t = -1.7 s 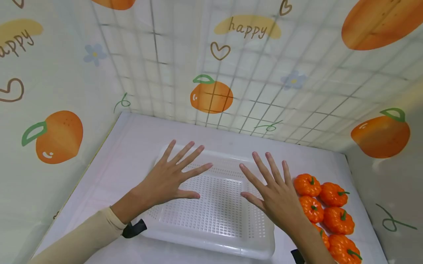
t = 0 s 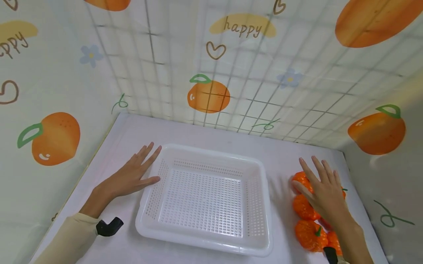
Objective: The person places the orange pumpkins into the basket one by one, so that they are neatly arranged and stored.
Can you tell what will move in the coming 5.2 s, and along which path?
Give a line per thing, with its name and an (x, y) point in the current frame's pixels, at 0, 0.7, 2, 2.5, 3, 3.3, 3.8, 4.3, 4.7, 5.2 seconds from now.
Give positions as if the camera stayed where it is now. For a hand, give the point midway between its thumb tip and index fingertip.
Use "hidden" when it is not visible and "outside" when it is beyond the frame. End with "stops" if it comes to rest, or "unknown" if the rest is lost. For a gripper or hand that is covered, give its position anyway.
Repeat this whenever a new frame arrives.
small orange pumpkin: (302, 183) (302, 183) (303, 182) (303, 182) (304, 181) (302, 173) (292, 165) (285, 158) (275, 152) (260, 150)
right hand: (306, 171) (316, 175) (313, 178) (313, 178) (313, 176) (310, 170) (301, 162) (294, 155) (285, 151) (271, 149)

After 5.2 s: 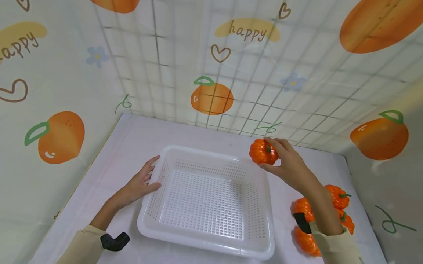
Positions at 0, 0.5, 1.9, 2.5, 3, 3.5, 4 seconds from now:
small orange pumpkin: (263, 153) (240, 154) (188, 175) (181, 180) stops
right hand: (274, 151) (251, 154) (201, 173) (193, 179) (194, 178) (198, 175) (219, 159)

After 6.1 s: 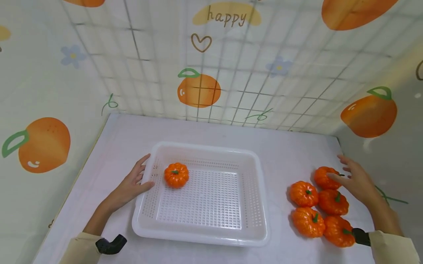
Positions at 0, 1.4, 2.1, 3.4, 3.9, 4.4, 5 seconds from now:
small orange pumpkin: (327, 178) (325, 176) (322, 167) (283, 142) (264, 138) (247, 138) (221, 143)
right hand: (340, 163) (337, 171) (337, 161) (298, 137) (280, 134) (263, 134) (239, 139)

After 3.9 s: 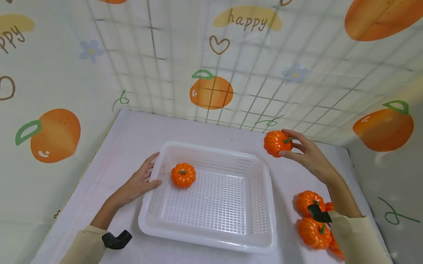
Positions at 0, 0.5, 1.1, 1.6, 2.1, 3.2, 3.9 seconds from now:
small orange pumpkin: (278, 144) (261, 143) (235, 145) (214, 153) (206, 168) (206, 179) (207, 178)
right hand: (292, 141) (275, 140) (251, 143) (229, 151) (220, 165) (219, 175) (220, 173)

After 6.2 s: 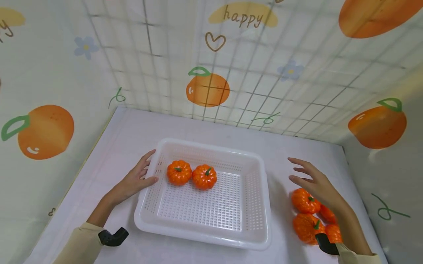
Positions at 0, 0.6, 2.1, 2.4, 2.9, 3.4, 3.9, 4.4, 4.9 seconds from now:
small orange pumpkin: (305, 201) (305, 201) (305, 198) (306, 197) (306, 192) (299, 181) (289, 167) (273, 160) (255, 157)
right hand: (299, 166) (314, 179) (312, 192) (313, 191) (313, 186) (306, 175) (297, 163) (281, 156) (263, 154)

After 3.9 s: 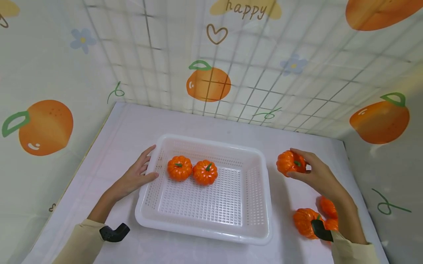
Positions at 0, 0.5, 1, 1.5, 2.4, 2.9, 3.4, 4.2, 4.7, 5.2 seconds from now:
small orange pumpkin: (291, 164) (275, 157) (257, 153) (242, 157) (230, 167) (228, 169) (225, 172) (225, 175) stops
right hand: (298, 159) (283, 152) (265, 151) (252, 155) (239, 164) (237, 166) (234, 170) (234, 172) (240, 166) (260, 157)

